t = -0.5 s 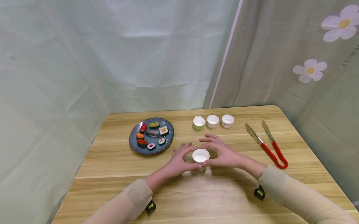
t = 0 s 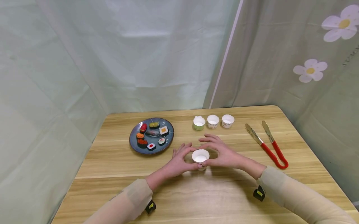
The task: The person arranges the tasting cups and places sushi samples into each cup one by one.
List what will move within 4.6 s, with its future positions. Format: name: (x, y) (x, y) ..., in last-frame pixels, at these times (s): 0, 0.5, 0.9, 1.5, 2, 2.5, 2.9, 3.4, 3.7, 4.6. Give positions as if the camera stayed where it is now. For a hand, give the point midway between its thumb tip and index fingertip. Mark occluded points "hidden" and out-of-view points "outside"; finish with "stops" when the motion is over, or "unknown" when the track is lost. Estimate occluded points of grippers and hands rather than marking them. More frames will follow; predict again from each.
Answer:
white patterned paper cup: (200, 157) (200, 158) (201, 159) (202, 157) (201, 159) (201, 159) (201, 157) (203, 144) (202, 131) (187, 120)
right hand: (194, 157) (194, 155) (195, 151) (196, 148) (194, 152) (195, 161) (195, 158) (198, 145) (196, 132) (181, 120)

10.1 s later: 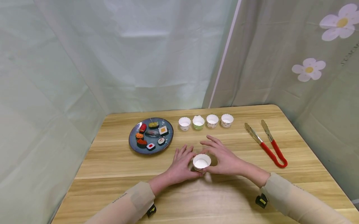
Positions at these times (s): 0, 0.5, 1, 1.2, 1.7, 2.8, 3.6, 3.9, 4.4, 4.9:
white paper cup with red pattern: (202, 162) (204, 158) (210, 150) (215, 145) (227, 135) (231, 134) stops
right hand: (196, 164) (198, 157) (204, 149) (209, 145) (222, 136) (227, 134) (228, 133) (229, 130) (211, 138) (199, 156)

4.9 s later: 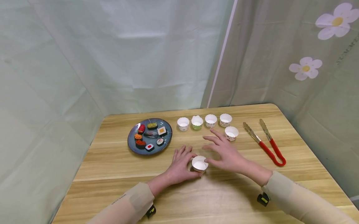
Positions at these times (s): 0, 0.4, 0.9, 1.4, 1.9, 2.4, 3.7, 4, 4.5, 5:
orange patterned paper cup: (200, 164) (199, 163) (199, 164) (199, 163) (199, 163) (199, 162) (214, 133) (215, 131) (213, 133) (213, 134)
right hand: (198, 156) (195, 169) (194, 171) (195, 171) (196, 170) (198, 169) (212, 136) (212, 134) (210, 135) (210, 136)

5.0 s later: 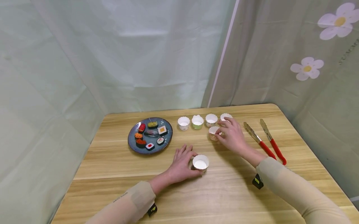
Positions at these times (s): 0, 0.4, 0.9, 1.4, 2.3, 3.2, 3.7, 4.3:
right hand: (211, 136) (210, 137) (210, 136) (201, 147) (195, 161) (193, 164) unknown

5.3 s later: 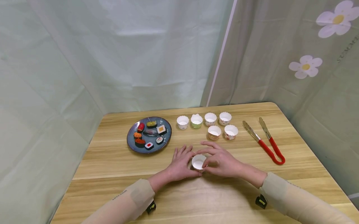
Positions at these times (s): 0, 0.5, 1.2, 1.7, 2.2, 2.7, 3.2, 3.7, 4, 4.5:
white patterned paper cup: (199, 163) (199, 163) (200, 161) (201, 162) (201, 162) (203, 157) (206, 143) (201, 135) stops
right hand: (198, 170) (198, 170) (197, 166) (195, 161) (196, 163) (198, 159) (200, 144) (195, 134) (193, 134) (192, 135)

